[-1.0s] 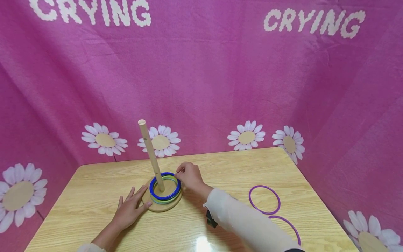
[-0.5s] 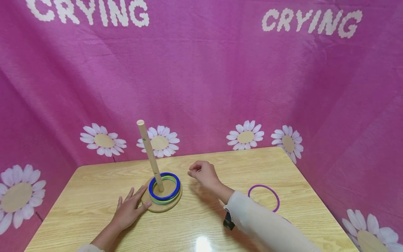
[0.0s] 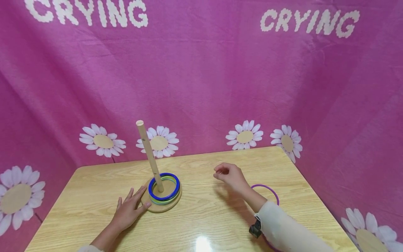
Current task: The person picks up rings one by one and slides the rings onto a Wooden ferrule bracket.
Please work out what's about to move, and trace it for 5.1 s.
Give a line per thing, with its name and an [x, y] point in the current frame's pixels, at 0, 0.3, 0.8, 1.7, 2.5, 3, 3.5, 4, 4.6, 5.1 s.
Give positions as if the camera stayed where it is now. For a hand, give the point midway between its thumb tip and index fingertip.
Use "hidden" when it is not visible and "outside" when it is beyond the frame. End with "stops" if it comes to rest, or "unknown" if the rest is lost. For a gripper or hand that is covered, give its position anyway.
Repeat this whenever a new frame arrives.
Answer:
purple plastic ring: [263, 198] [263, 198] [263, 198] [259, 198] [234, 179] [212, 161] [185, 137] [157, 125] [152, 142] [158, 166]
right hand: [216, 171] [236, 173] [257, 179] [257, 182] [239, 168] [221, 151] [197, 130] [173, 116] [169, 132] [174, 155]

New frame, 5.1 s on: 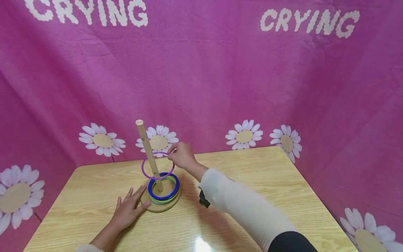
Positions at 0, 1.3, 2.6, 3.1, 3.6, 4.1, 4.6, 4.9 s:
purple plastic ring: [158, 165] [164, 184] stops
purple plastic ring: [279, 233] [279, 233] [279, 233] [279, 233] [279, 233] [278, 232] [271, 228] [263, 223]
right hand: [173, 154] [179, 173] [222, 176] [243, 189] [263, 205] [266, 210] [264, 207] [260, 204]

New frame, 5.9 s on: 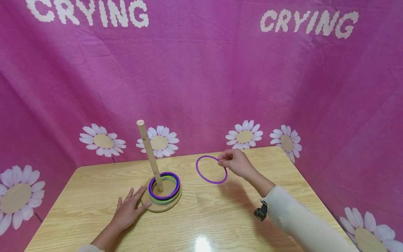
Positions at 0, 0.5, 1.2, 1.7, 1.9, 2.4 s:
purple plastic ring: [212, 169] [187, 142] [155, 124] [155, 146] [157, 157] [163, 179]
right hand: [220, 160] [198, 135] [172, 117] [170, 137] [173, 148] [178, 167]

